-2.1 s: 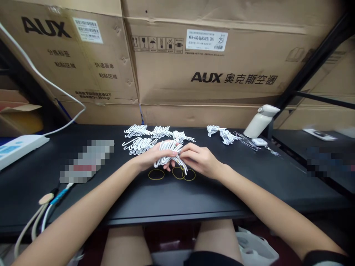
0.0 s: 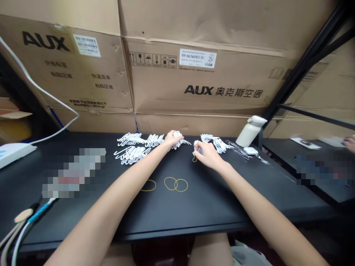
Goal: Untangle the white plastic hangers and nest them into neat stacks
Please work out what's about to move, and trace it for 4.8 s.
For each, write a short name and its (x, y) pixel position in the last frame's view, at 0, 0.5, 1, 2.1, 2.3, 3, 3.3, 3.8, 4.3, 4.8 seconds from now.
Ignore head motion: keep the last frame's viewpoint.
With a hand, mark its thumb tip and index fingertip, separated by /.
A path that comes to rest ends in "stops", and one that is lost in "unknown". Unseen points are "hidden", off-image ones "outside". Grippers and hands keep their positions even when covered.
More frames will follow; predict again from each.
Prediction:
bundle of white plastic hangers: (198, 147) (199, 147) (197, 147) (198, 148) (186, 147) (170, 162) (171, 164) (170, 162) (174, 167) (160, 156)
yellow rubber band: (195, 158) (195, 158) (189, 168) (180, 186) stops
yellow rubber band: hidden hidden hidden hidden hidden hidden hidden hidden (185, 152) (178, 160)
right hand: (196, 152)/(197, 153) (196, 152)/(197, 153) (190, 160)/(191, 157) (199, 149)/(200, 148) (193, 151)/(192, 149) (180, 173)/(173, 170) (175, 173)/(174, 173) (175, 179)/(176, 182) (188, 147)/(189, 150) (186, 165)/(187, 167)

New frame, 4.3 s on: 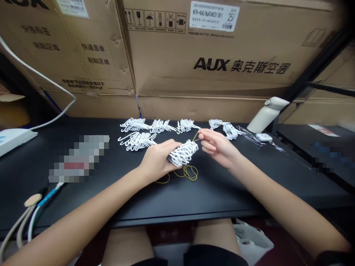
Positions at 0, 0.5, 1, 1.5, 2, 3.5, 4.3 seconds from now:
bundle of white plastic hangers: (183, 153) (167, 142) (163, 138) (154, 135) (156, 136) (171, 146) (170, 140)
yellow rubber band: (195, 137) (187, 146) (195, 139) (196, 145) (187, 172) (184, 172) (184, 172)
left hand: (182, 162)/(184, 150) (172, 143)/(174, 149) (169, 140)/(171, 144) (158, 133)/(156, 137) (162, 136)/(160, 139) (180, 148)/(180, 149) (168, 144)/(172, 134)
right hand: (199, 132)/(199, 134) (197, 151)/(198, 153) (212, 135)/(216, 139) (188, 152)/(191, 150) (190, 181)/(181, 175) (165, 163)/(164, 132) (165, 143)/(168, 131)

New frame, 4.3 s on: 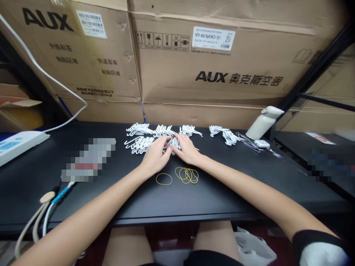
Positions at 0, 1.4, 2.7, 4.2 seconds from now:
bundle of white plastic hangers: (174, 144) (181, 144) stops
bundle of white plastic hangers: (216, 131) (192, 134) (184, 149) (178, 156)
left hand: (171, 148)/(175, 139) (183, 147)/(186, 138) (187, 161)/(187, 146) (182, 153)/(183, 158)
right hand: (169, 147)/(171, 135) (197, 145)/(191, 142) (192, 162)/(192, 164) (190, 151)/(191, 156)

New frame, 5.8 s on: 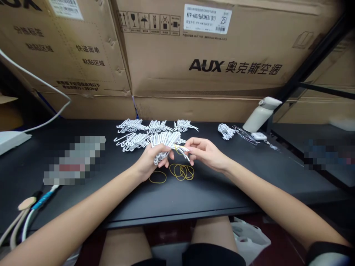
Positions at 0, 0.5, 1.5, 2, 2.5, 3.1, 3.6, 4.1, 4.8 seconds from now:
bundle of white plastic hangers: (166, 151) (158, 141) (154, 139) (151, 139) (154, 139) (156, 148) (155, 151) (152, 156) (153, 158)
yellow rubber band: (177, 147) (186, 147) (179, 146) (180, 146) (183, 182) stops
left hand: (172, 149)/(172, 156) (167, 143)/(165, 150) (161, 139)/(160, 143) (157, 136)/(157, 140) (161, 137)/(162, 137) (172, 145)/(173, 144) (172, 146)/(175, 144) (174, 153)/(177, 142) (166, 157)/(172, 154)
right hand: (186, 150)/(185, 151) (190, 141)/(199, 149) (186, 146)/(187, 144) (181, 145)/(182, 144) (182, 177)/(182, 175) (178, 158)/(182, 131) (159, 167)/(161, 132) (151, 173)/(153, 135) (155, 159)/(149, 146)

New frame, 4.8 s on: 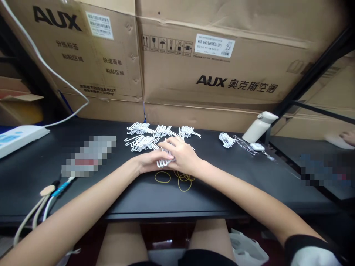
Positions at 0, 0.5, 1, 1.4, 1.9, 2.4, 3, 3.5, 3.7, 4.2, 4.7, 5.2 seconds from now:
bundle of white plastic hangers: (167, 156) (191, 137) (202, 139) (198, 144) (199, 145) (198, 143) (202, 142) stops
bundle of white plastic hangers: (226, 140) (226, 140) (226, 140) (226, 140) (226, 140) (226, 140) (225, 138) (224, 136) (226, 127) (188, 142) (179, 143) (178, 144)
left hand: (173, 158)/(179, 156) (169, 137)/(189, 155) (172, 140)/(190, 158) (172, 140)/(190, 159) (173, 143)/(190, 160) (174, 143)/(190, 159) (175, 144)/(189, 157) (172, 137)/(182, 149) (176, 141)/(182, 149) (189, 165)/(183, 146) (186, 155)/(177, 137) (186, 155)/(184, 145)
right hand: (163, 159)/(158, 147) (191, 130)/(185, 131) (202, 137)/(197, 134) (201, 146)/(192, 139) (197, 152)/(194, 134) (193, 148)/(192, 137) (219, 134)/(224, 128) (221, 136)/(222, 134) (222, 126)/(225, 122) (185, 151)/(189, 147) (189, 156)/(182, 149) (187, 157)/(180, 151)

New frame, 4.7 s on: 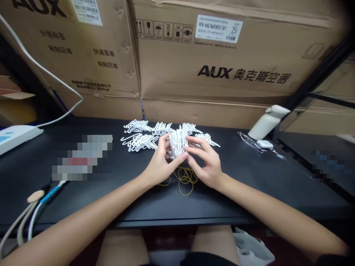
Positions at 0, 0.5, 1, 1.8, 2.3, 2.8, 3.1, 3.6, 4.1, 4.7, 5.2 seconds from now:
bundle of white plastic hangers: (178, 143) (176, 144) (181, 149) (181, 151) (184, 152) (183, 148) (179, 149) (173, 145) (178, 149) (176, 154) (172, 147)
yellow rubber band: hidden hidden hidden hidden hidden hidden hidden (182, 147) (185, 154) (184, 156) (181, 149)
left hand: (186, 155)/(176, 135) (187, 155)/(184, 144) (191, 164)/(190, 152) (190, 165)/(192, 151) (189, 162)/(192, 155) (188, 160)/(190, 149) (188, 161)/(184, 154) (180, 146)/(180, 148) (183, 150)/(183, 152) (181, 152)/(179, 157) (176, 145)/(174, 150)
right hand: (190, 156)/(182, 150) (187, 158)/(179, 152) (188, 154)/(184, 152) (189, 157)/(190, 160) (197, 143)/(196, 149) (198, 134)/(201, 139) (195, 137)/(197, 142) (191, 144)/(197, 150) (189, 156)/(185, 150) (190, 163)/(183, 157) (192, 160)/(192, 161)

